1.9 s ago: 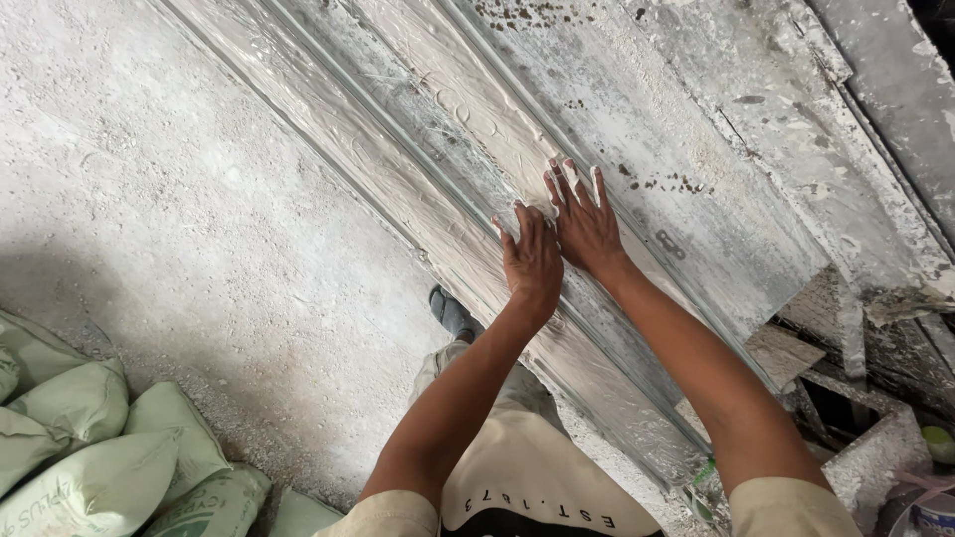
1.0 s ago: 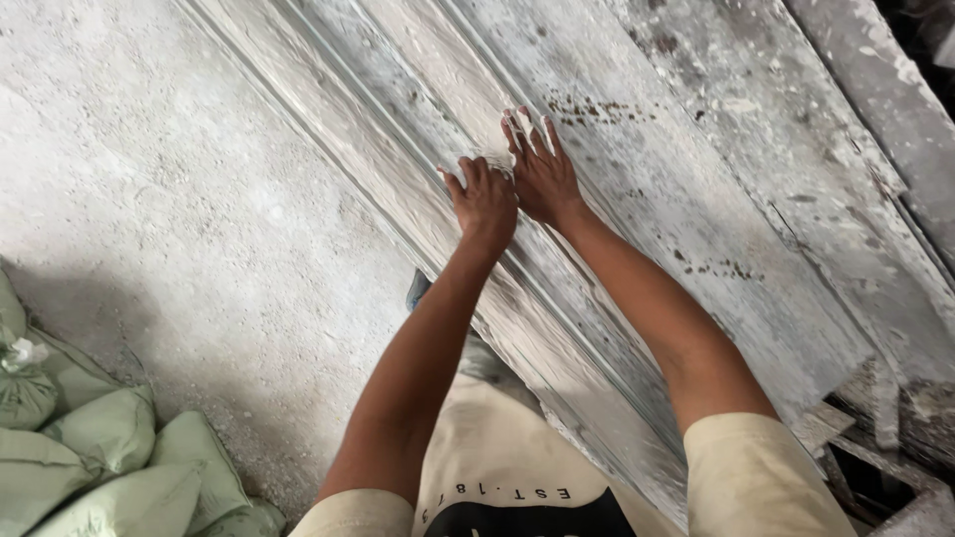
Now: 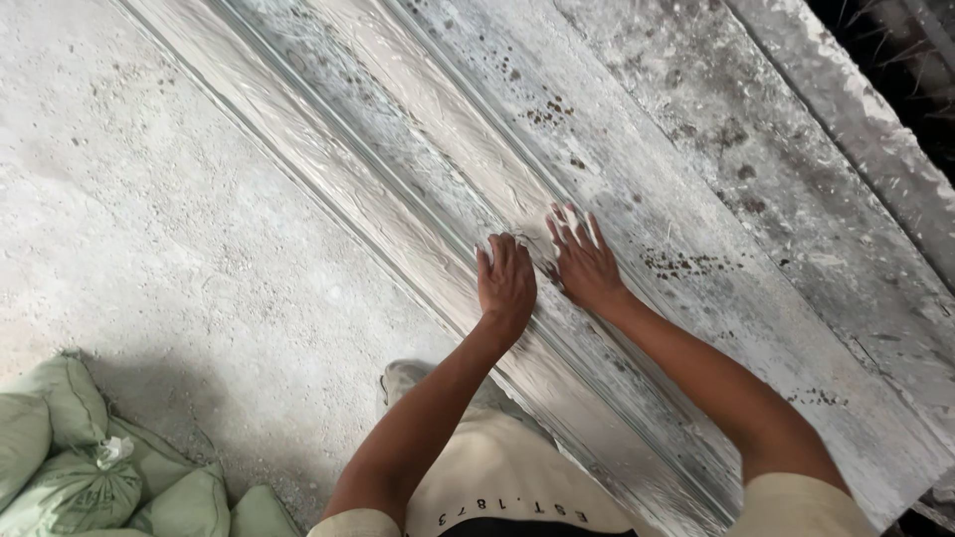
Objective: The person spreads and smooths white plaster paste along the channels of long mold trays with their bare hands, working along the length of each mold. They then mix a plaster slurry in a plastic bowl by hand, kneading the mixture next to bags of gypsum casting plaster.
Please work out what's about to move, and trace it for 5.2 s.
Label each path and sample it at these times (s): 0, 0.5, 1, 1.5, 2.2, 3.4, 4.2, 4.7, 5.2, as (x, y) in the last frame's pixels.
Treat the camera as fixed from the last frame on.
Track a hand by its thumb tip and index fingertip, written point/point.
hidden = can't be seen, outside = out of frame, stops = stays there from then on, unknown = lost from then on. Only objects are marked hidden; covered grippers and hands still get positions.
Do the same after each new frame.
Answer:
left hand: (524, 268)/(514, 244) (436, 153)/(427, 132) (336, 54)/(326, 25) outside outside outside outside outside (319, 164)/(316, 128)
right hand: (553, 266)/(553, 216) (439, 122)/(437, 67) (336, 12)/outside outside outside outside outside (372, 76)/(411, 31) (529, 220)/(571, 191)

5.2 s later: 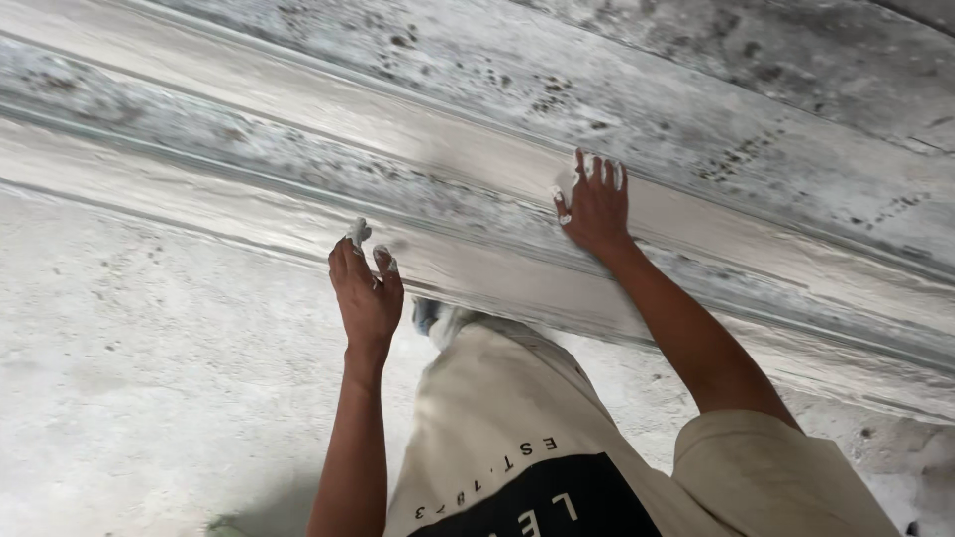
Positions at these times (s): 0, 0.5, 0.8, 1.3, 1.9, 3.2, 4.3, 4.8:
left hand: (382, 256)/(364, 228) (533, 400)/(512, 379) (650, 378)/(640, 363) (895, 401)/(889, 378) (824, 407)/(814, 393) (285, 340)/(245, 313) outside outside
right hand: (558, 196)/(582, 150) (732, 237)/(759, 202) (802, 271)/(818, 253) (923, 322)/(950, 283) (886, 313)/(884, 278) (296, 107)/(251, 44) outside outside

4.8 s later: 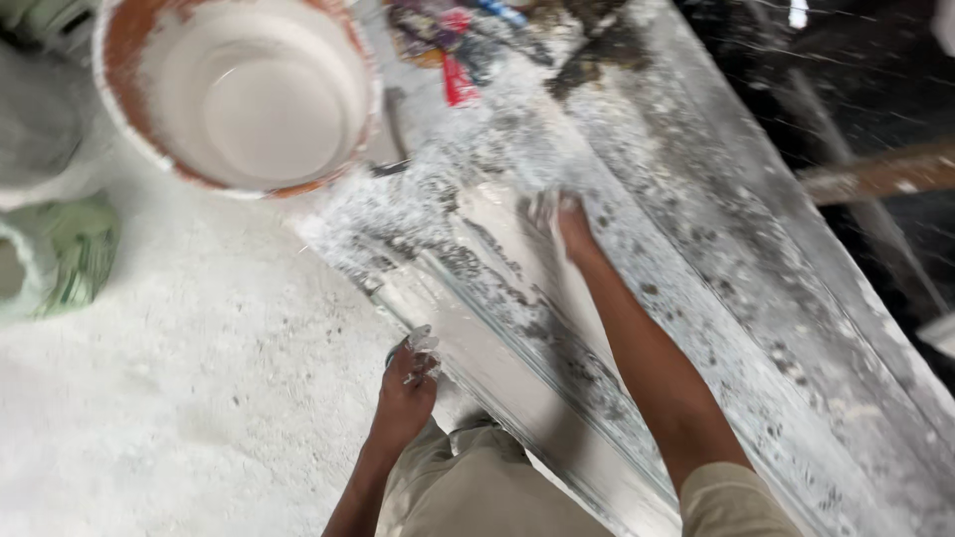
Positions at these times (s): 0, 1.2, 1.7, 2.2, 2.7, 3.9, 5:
thin bent wire loop: hidden hidden hidden hidden outside (349, 406) (349, 309)
thin bent wire loop: hidden hidden hidden hidden outside (499, 341) (486, 134)
left hand: (429, 374)/(424, 336) (726, 495)/(755, 475) (693, 494)/(717, 470) (695, 517)/(713, 490) (710, 535)/(721, 510) (331, 444)/(348, 417) (347, 327)/(347, 295)
right hand: (557, 175)/(540, 199) outside outside outside outside (512, 338)/(512, 328) (493, 152)/(502, 115)

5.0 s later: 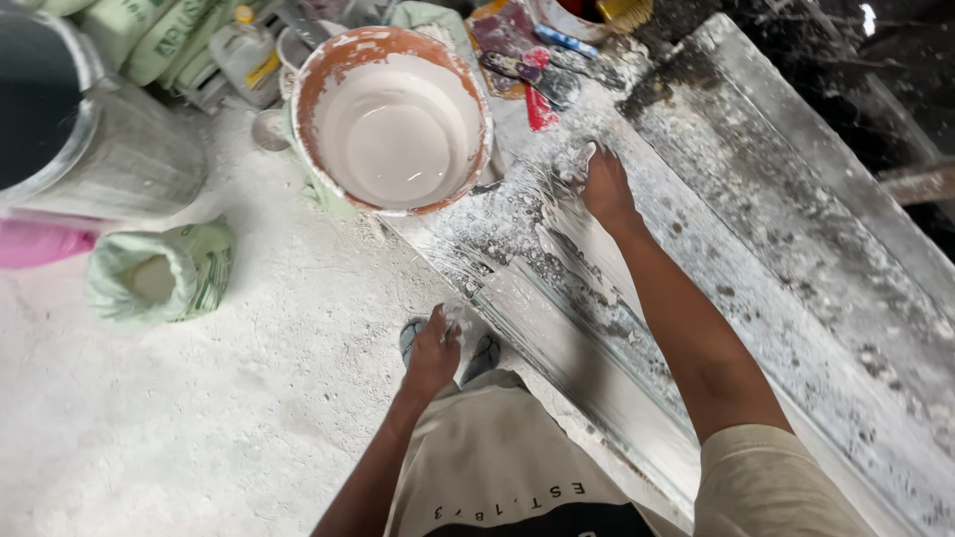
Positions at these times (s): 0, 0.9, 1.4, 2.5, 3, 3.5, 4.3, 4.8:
thin bent wire loop: (452, 321) (478, 273) (480, 265) (492, 282) (499, 282) (487, 276) stops
thin bent wire loop: (571, 164) (561, 195) stops
left hand: (452, 336)/(451, 308) (479, 278)/(486, 259) (471, 248)/(469, 229) (476, 312)/(487, 301) (507, 332)/(519, 300) (489, 325)/(494, 299) (527, 335)/(548, 313) (488, 330)/(495, 311)
right hand: (576, 179)/(584, 146) (479, 288)/(503, 243) (488, 274)/(492, 255) (509, 288)/(517, 282) (519, 302)/(523, 295) (578, 374)/(583, 370) (556, 360)/(553, 348) (534, 361)/(561, 338)

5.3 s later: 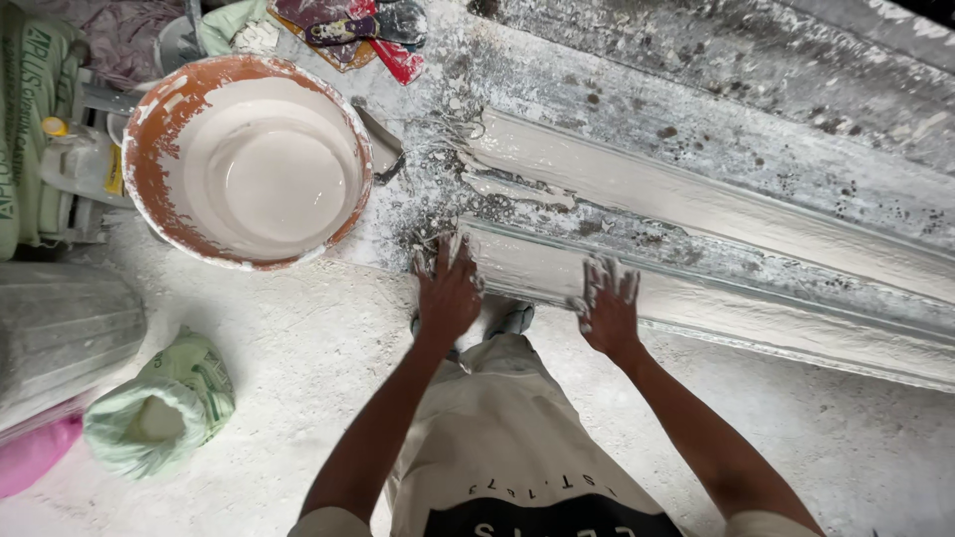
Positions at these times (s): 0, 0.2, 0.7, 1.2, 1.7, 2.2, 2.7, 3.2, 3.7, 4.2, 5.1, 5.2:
thin bent wire loop: (464, 127) (464, 127) (464, 127) (464, 127) (464, 127) (464, 127) (464, 127) (464, 141) (441, 146) (463, 143) (469, 160) (466, 151)
left hand: (475, 288)/(470, 267) (531, 300)/(533, 277) (448, 301)/(446, 267) (449, 274)/(437, 258) (573, 310)/(565, 277) (484, 211)/(481, 195) (464, 109)/(448, 100) (466, 140)/(460, 127) (450, 153)/(442, 154) (457, 144)/(443, 133) (478, 200)/(479, 190) (492, 198)/(488, 179)
right hand: (576, 301)/(589, 261) (556, 296)/(563, 261) (460, 278)/(468, 228) (613, 296)/(631, 265) (701, 313)/(713, 284) (686, 115)/(666, 132) (547, 148)/(537, 145) (479, 173)/(477, 136) (467, 163)/(468, 146) (515, 124)/(507, 122) (507, 152)/(520, 139) (516, 156)/(528, 148)

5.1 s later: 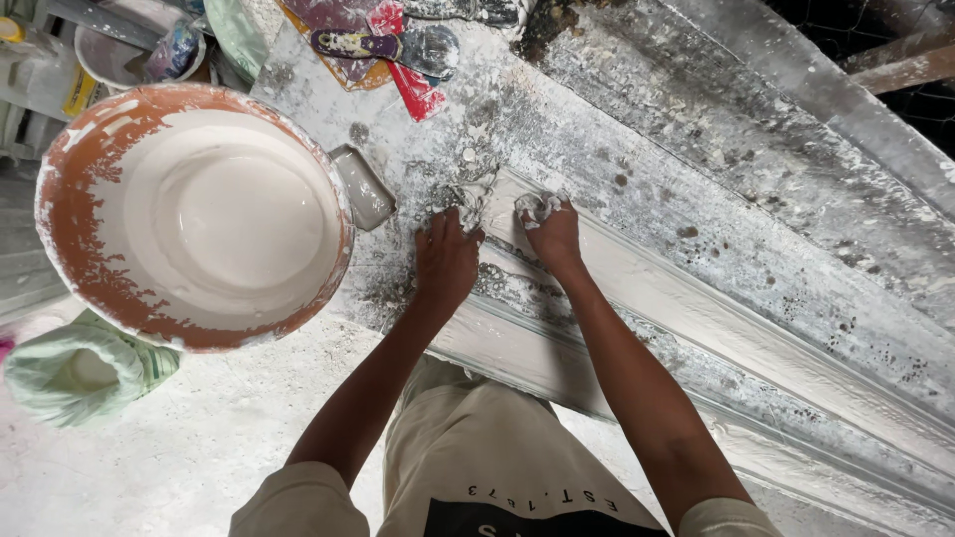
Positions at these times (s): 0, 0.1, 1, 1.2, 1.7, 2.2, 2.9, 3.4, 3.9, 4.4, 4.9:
left hand: (475, 250)/(479, 237) (490, 251)/(491, 229) (533, 255)/(527, 235) (484, 248)/(485, 222) (482, 251)/(485, 216) (519, 238)/(511, 201) (538, 329)/(531, 289) (538, 391)/(521, 358) (478, 419)/(448, 392) (477, 242)/(464, 204) (535, 230)/(518, 191)
right hand: (518, 204)/(536, 192) (527, 210)/(542, 202) (606, 291)/(612, 265) (514, 239)/(524, 192) (560, 262)/(584, 233) (509, 243)/(523, 194) (648, 310)/(679, 273) (607, 285)/(600, 244) (440, 176)/(424, 132) (541, 99)/(522, 115) (581, 190)/(567, 185)

